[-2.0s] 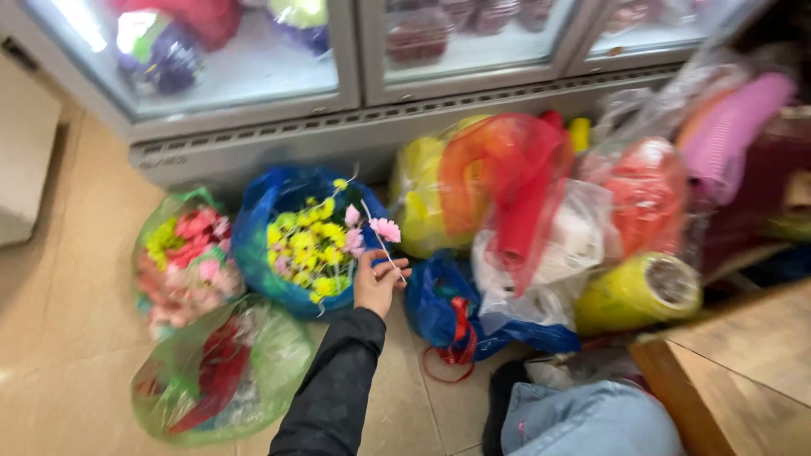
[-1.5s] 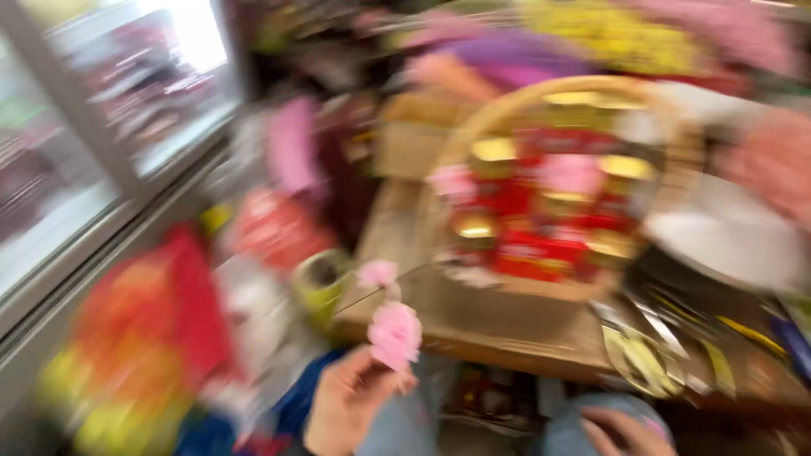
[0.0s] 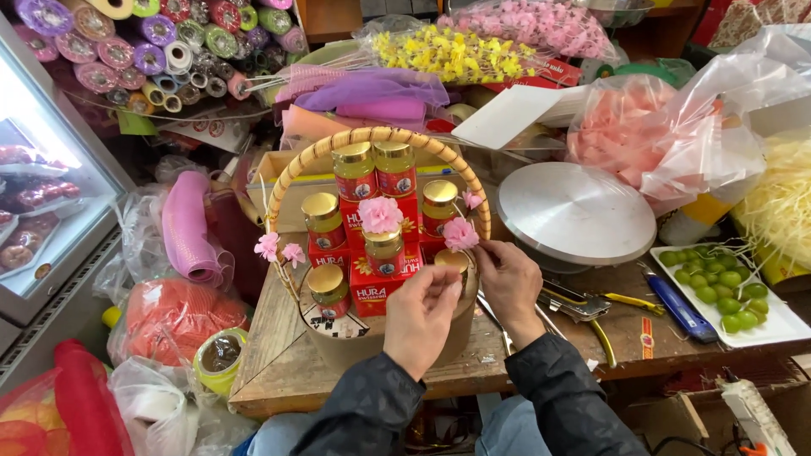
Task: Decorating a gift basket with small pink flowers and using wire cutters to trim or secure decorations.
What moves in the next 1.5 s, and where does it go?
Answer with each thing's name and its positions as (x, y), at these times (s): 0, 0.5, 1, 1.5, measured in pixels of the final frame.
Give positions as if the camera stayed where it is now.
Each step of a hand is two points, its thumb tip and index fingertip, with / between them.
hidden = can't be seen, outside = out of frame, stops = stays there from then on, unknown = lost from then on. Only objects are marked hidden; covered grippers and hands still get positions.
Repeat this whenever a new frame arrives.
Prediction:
pink flower sprig with large blossom: (461, 231) (457, 239) (460, 234) (427, 296)
left hand: (457, 287)/(459, 277) (460, 302)/(461, 293) (455, 314)/(458, 306) (413, 375)/(411, 345)
right hand: (476, 246)/(479, 243) (473, 253)/(477, 249) (473, 250)/(478, 247) (439, 326)/(442, 323)

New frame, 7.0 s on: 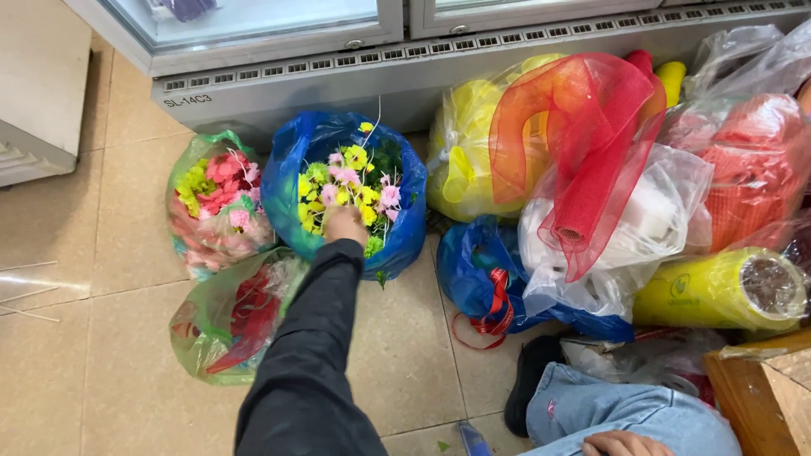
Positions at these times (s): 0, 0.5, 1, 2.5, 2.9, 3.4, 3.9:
pink flower sprig with small blossoms: hidden hidden (344, 193) (420, 188) (607, 434) outside outside
left hand: (359, 226)/(364, 222) (369, 227)/(366, 218) (361, 218)/(357, 210) (404, 183)/(411, 176) outside outside outside

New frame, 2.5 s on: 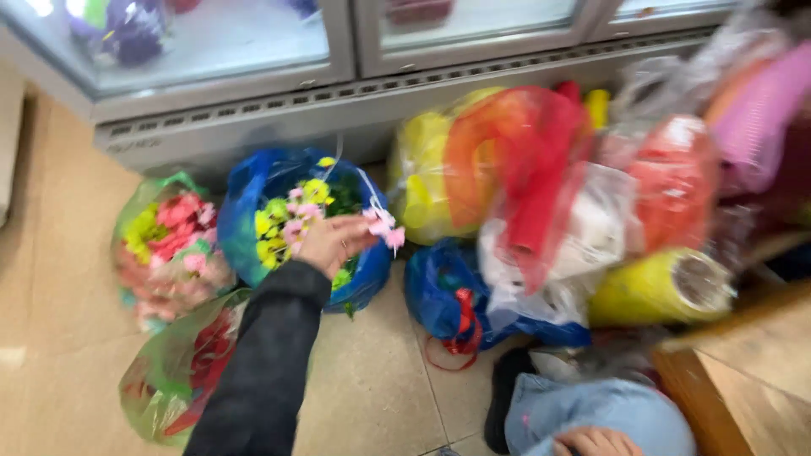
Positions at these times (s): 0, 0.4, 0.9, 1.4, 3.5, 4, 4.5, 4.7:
pink flower sprig with small blossoms: (384, 228) outside outside outside outside stops
left hand: (368, 227)/(374, 218) outside outside outside unknown
right hand: (561, 438)/(559, 439) outside outside outside outside outside outside outside

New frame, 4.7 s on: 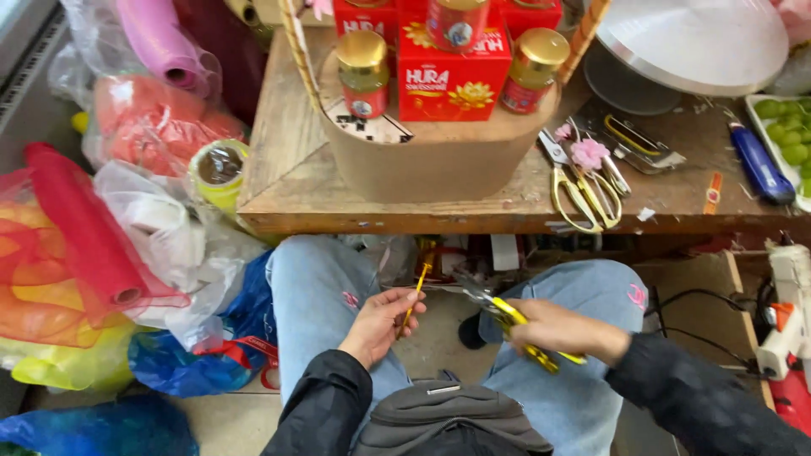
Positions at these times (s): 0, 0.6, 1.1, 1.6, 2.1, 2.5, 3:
yellow-handled wire cutters: (509, 317) (480, 311) (489, 316) (492, 323) (518, 300) (669, 159) (673, 149)
gold twist tie: (416, 294) (414, 304) (428, 300) (435, 298) (423, 290) (428, 294) (414, 294)
left hand: (416, 294)/(421, 294) (418, 297)/(424, 298) (429, 302)/(435, 305) (435, 305)/(441, 309) (423, 299)/(430, 300) (423, 303)/(427, 301) (421, 295)/(416, 297)
right hand: (517, 347)/(505, 334) (483, 334)/(486, 331) (485, 341)/(491, 336) (488, 347)/(481, 339) (511, 323)/(494, 307) (647, 164)/(708, 148) (597, 179)/(594, 184)

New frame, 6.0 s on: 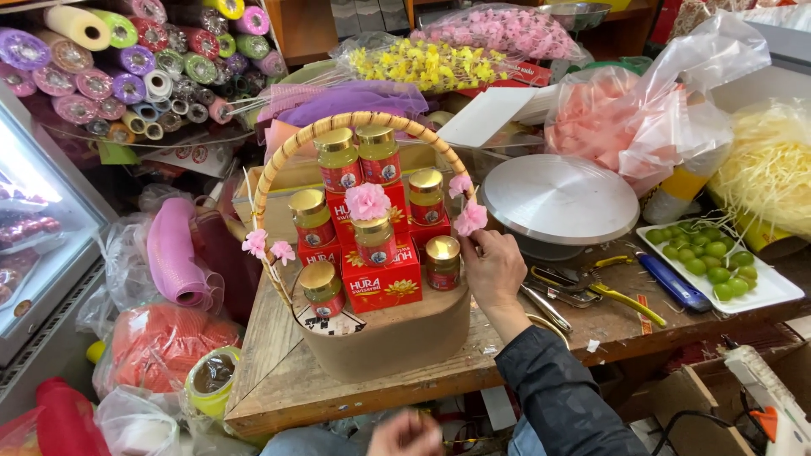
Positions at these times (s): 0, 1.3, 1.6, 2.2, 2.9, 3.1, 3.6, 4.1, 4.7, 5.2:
gold twist tie: hidden (478, 219) (494, 201) (496, 212) (492, 209) (490, 207) (480, 200) hidden hidden (469, 193)
left hand: (445, 429)/(439, 431) (465, 198)/(464, 204) (471, 205)/(471, 203) (470, 220)/(470, 205) (477, 226)/(470, 200) (479, 224)/(466, 198) (476, 232)/(462, 192) (482, 236)/(464, 190) (481, 241)/(464, 192) (483, 243)/(465, 189)
right hand: (462, 236)/(470, 242) (483, 233)/(482, 224) (527, 235)/(515, 230) (525, 225)/(517, 223) (513, 215)/(508, 218) (505, 210)/(507, 215) (492, 200)/(495, 205) (467, 177)/(465, 178) (463, 175)/(458, 172) (470, 181)/(469, 171)

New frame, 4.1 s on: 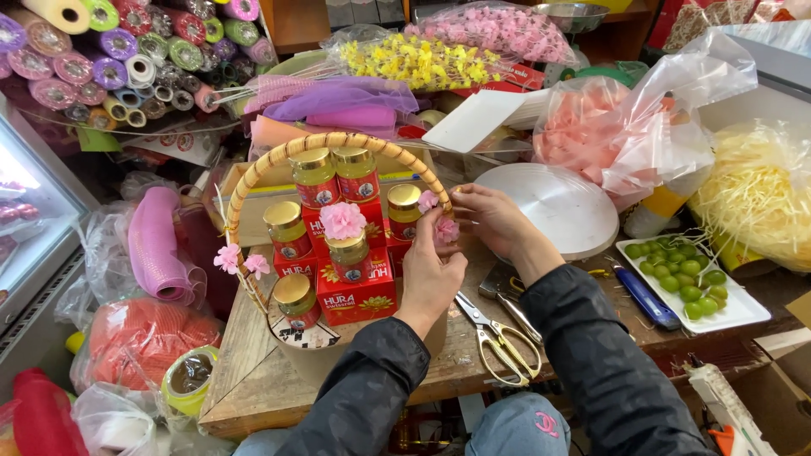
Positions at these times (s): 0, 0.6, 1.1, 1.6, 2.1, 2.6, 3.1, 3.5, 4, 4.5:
right hand: (449, 194)/(447, 193) (444, 192)/(440, 189) (452, 196)/(452, 185) (446, 195)/(444, 193) (449, 201)/(446, 201) (451, 202)/(455, 209) (458, 203)/(452, 201) (462, 184)/(464, 203) (452, 201)/(456, 209) (450, 203)/(451, 199)

